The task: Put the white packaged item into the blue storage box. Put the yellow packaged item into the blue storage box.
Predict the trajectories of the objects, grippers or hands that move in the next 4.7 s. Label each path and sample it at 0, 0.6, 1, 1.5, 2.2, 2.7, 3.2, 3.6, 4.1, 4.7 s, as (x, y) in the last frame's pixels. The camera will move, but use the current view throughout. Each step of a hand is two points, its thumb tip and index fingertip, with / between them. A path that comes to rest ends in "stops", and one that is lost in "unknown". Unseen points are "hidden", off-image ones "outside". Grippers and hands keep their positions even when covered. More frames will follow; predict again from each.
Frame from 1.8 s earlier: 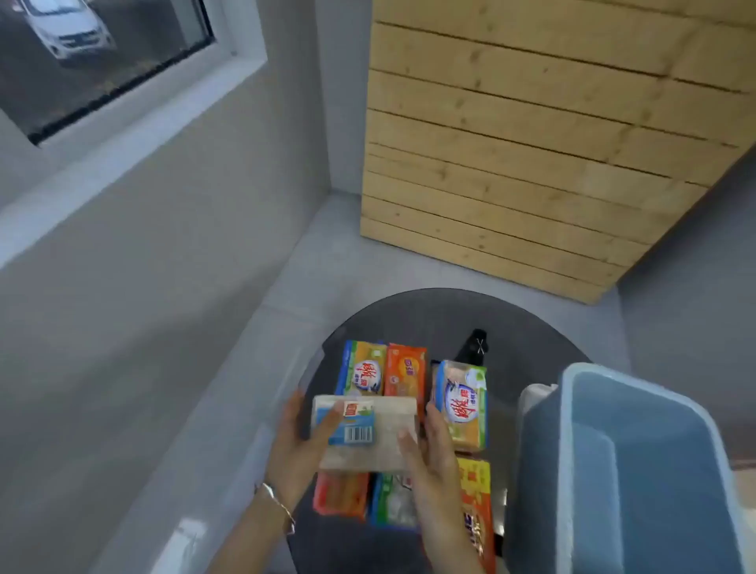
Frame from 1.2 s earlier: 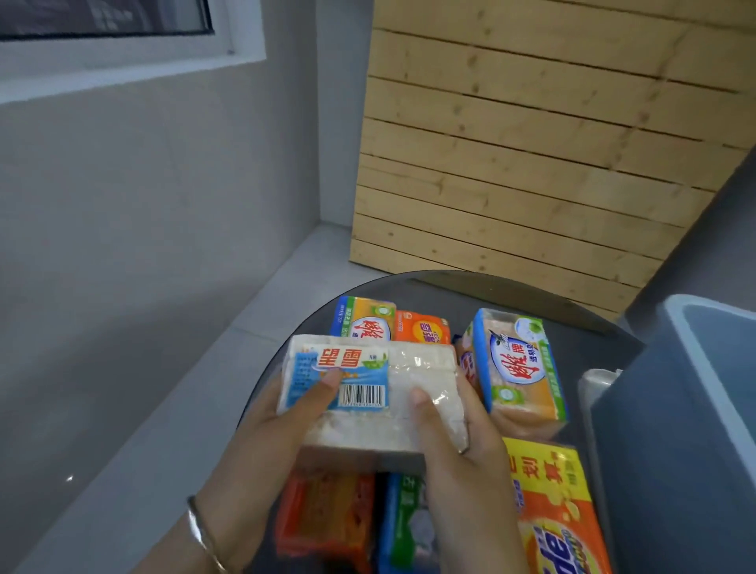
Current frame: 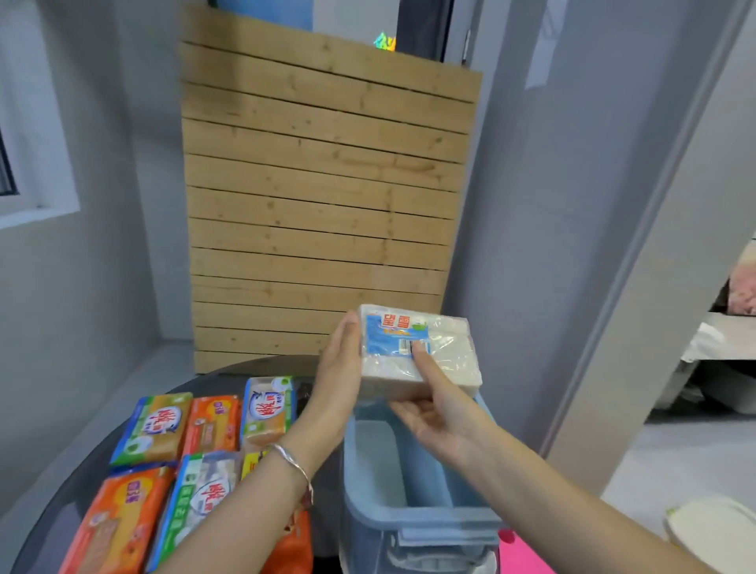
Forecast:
white soap pack with blue label: (418, 352) (399, 411) (396, 425) (390, 428) (398, 427) stops
yellow and orange Tide soap pack: (278, 521) (278, 521) (278, 521) (278, 521) (278, 521) (274, 514) (267, 442) (381, 370) (387, 469) (386, 499)
left hand: (357, 315)/(371, 311) (367, 394)/(355, 354) (364, 392)/(348, 353) (366, 388)/(347, 351) (268, 383)/(276, 368) (258, 487)/(247, 449) (248, 422)/(243, 368) (362, 349)/(366, 319) (361, 393)/(338, 357) (360, 402)/(344, 366)
right hand: (404, 346)/(398, 350) (385, 404)/(393, 415) (382, 421)/(399, 487) (387, 438)/(359, 406) (337, 366)/(338, 342) (267, 487)/(263, 502) (273, 423)/(264, 400) (381, 350)/(382, 323) (380, 442)/(382, 430) (376, 475)/(379, 475)

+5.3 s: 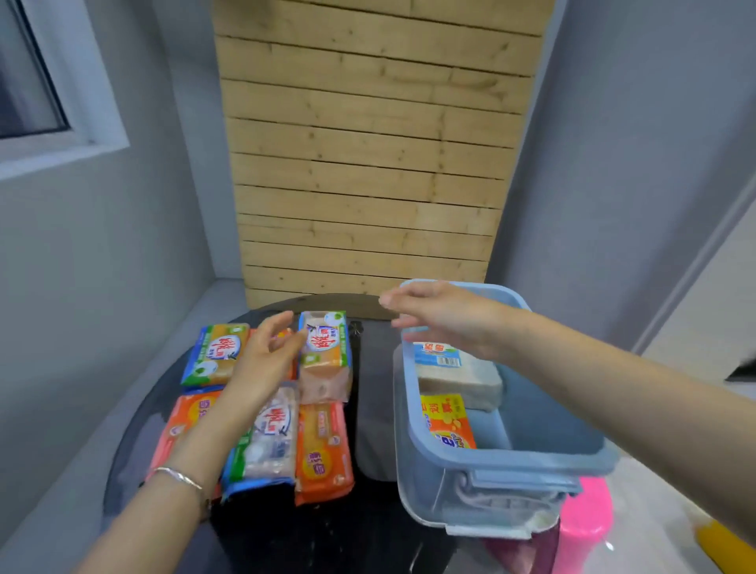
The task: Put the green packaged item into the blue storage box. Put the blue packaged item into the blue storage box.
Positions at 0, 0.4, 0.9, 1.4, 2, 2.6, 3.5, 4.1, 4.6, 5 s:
thick green and blue soap pack: (324, 352) (321, 352) (333, 272) (498, 310) (509, 416) (508, 435) (503, 426) stops
blue-edged clear pack of white soap: (266, 440) (266, 440) (266, 440) (266, 440) (266, 440) (266, 440) (266, 440) (268, 433) (268, 381) (362, 284)
left hand: (302, 328)/(294, 308) (303, 317)/(329, 337) (324, 253)/(313, 245) (501, 285)/(490, 294) (503, 386)/(500, 382) (492, 408)/(484, 414) (450, 330)/(471, 307) (259, 407)/(260, 385) (256, 373)/(246, 341) (348, 275)/(348, 260)
right hand: (380, 299)/(378, 304) (309, 318)/(308, 342) (357, 230)/(333, 249) (559, 259)/(511, 289) (528, 321)/(513, 300) (528, 333)/(512, 305) (515, 299)/(510, 277) (277, 404)/(284, 400) (275, 385)/(261, 368) (377, 313)/(367, 293)

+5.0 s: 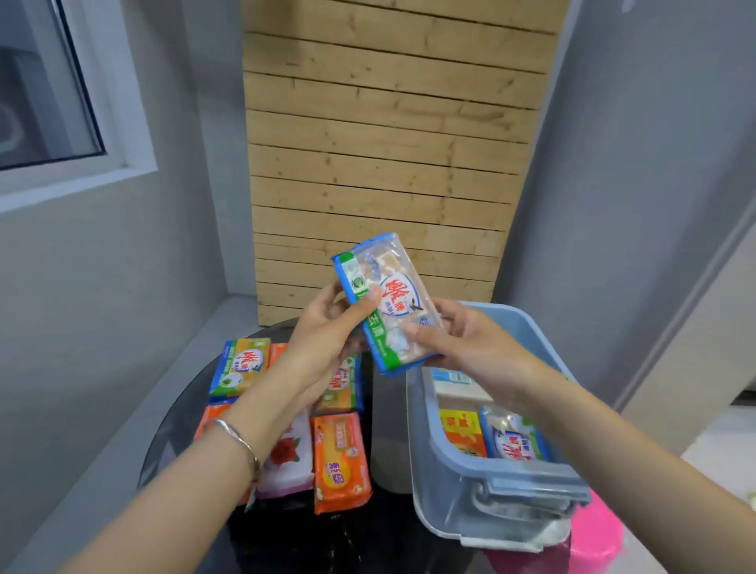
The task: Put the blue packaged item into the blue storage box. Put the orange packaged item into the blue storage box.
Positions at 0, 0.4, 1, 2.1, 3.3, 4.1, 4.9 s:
blue-edged clear pack of white soap: (389, 302) (489, 343) (482, 369) (469, 396) (468, 403) (477, 403) (477, 403)
orange soap pack: (214, 420) (214, 420) (214, 420) (214, 420) (214, 420) (214, 420) (217, 449)
left hand: (379, 294)/(376, 280) (477, 343)/(468, 334) (478, 360)/(467, 357) (446, 324)/(416, 294) (446, 325)/(416, 295) (298, 370)/(304, 357) (224, 433)/(202, 412)
right hand: (404, 328)/(393, 310) (511, 353)/(501, 341) (477, 354)/(473, 355) (459, 396)/(454, 395) (470, 401)/(480, 392) (381, 342)/(383, 340) (251, 419)/(270, 402)

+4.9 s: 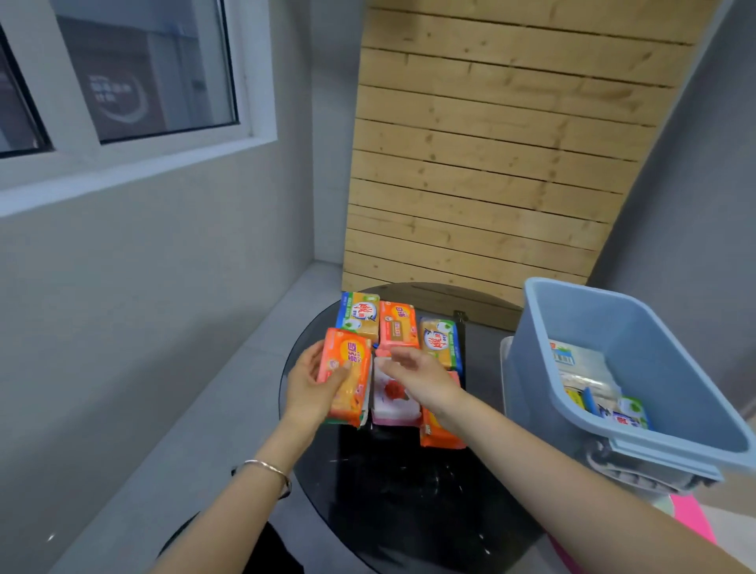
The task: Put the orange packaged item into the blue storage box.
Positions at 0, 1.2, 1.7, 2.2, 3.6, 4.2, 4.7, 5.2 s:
orange soap pack: (345, 375) (406, 320) stops
yellow soap pack with green-blue edge: (359, 315) (363, 313) (362, 315) (371, 264) (602, 364) (578, 395) (569, 400) (580, 395)
yellow soap pack with green-blue edge: (439, 343) (440, 341) (439, 336) (458, 271) (675, 397) (645, 409) stops
left hand: (351, 363)/(331, 345) (370, 315)/(357, 305) (367, 310)/(349, 300) (370, 262)/(351, 256) (619, 343)/(577, 322) (601, 372)/(584, 370) (591, 386)/(571, 375) (508, 311)/(505, 294)
right hand: (377, 356)/(386, 347) (441, 326)/(456, 339) (435, 333)/(448, 328) (462, 273)/(474, 276) (662, 373)/(681, 367) (631, 363)/(626, 378) (626, 393)/(609, 376) (582, 314)/(569, 306)

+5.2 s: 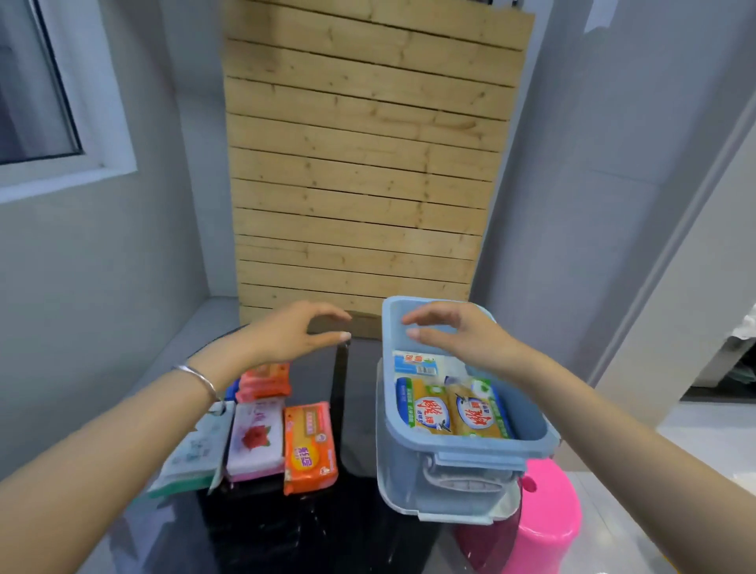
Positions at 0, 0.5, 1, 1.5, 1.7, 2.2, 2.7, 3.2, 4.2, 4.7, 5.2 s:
orange soap pack: (265, 379) (265, 360) (264, 361) (253, 365) (246, 343) (351, 301) (371, 309) (371, 310) (435, 321) (425, 337) (433, 335)
orange soap pack: (310, 446) (306, 446) (301, 442) (297, 405) (293, 360) (442, 311) (427, 337) (424, 348) (431, 359) stops
left hand: (349, 337)/(352, 319) (261, 357)/(256, 367) (274, 359)/(266, 361) (250, 360)/(232, 353) (244, 337)/(244, 346) (354, 297)/(356, 295) (376, 303)/(372, 302) (374, 303)/(369, 302) (396, 278)/(395, 268) (379, 312)/(377, 297) (243, 344)/(242, 359)
right hand: (407, 332)/(399, 325) (303, 412)/(341, 396) (295, 427)/(311, 412) (296, 392)/(327, 369) (299, 350)/(328, 335) (444, 307)/(450, 303) (428, 321)/(433, 326) (446, 348)/(442, 345) (436, 339)/(434, 298) (424, 347)/(426, 315) (281, 339)/(295, 345)

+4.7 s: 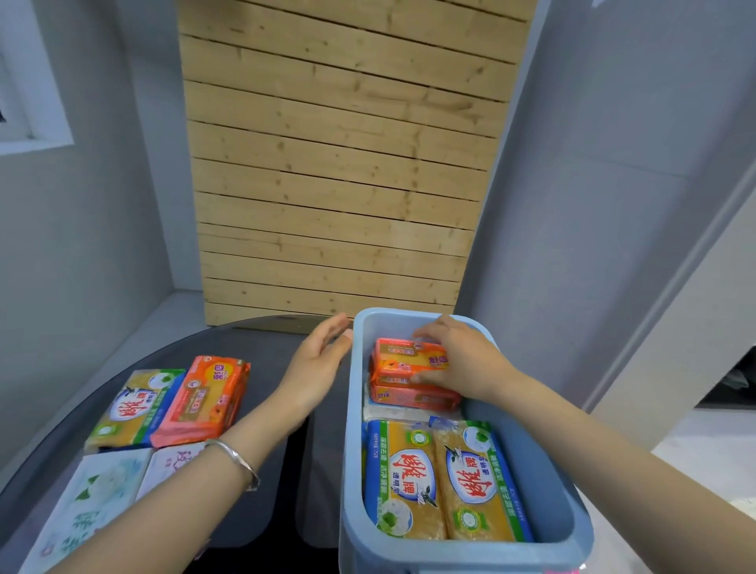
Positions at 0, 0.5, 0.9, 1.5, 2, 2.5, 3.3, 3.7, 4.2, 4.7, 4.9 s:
orange soap pack: (204, 398) (204, 398) (202, 394) (339, 286) (421, 386) (420, 396) (416, 396) (416, 396) (416, 396) (416, 396) hidden
yellow soap pack with green-blue edge: (137, 407) (137, 407) (137, 407) (137, 407) (137, 407) (137, 407) (137, 407) (155, 402) (131, 326) (292, 299) (387, 364)
orange soap pack: hidden hidden (206, 392) (206, 392) (206, 392) (206, 392) (206, 392) (203, 399) (193, 324) (375, 305) (469, 371)
left hand: (350, 332)/(349, 309) (173, 370)/(175, 386) (196, 385)/(206, 368) (309, 265)/(304, 244) (403, 381)/(397, 358) (408, 375)/(402, 358) (142, 402)/(107, 390) (141, 396)/(142, 382) (122, 317)/(111, 291) (310, 296)/(277, 214) (418, 339)/(399, 294)
right hand: (407, 376)/(410, 332) (218, 368)/(242, 371) (205, 398)/(220, 411) (377, 293)/(372, 272) (438, 386)/(433, 354) (431, 391)/(430, 358) (205, 384)/(230, 391) (199, 381)/(210, 394) (183, 320)/(223, 291) (360, 312)/(402, 234) (457, 337)/(463, 305)

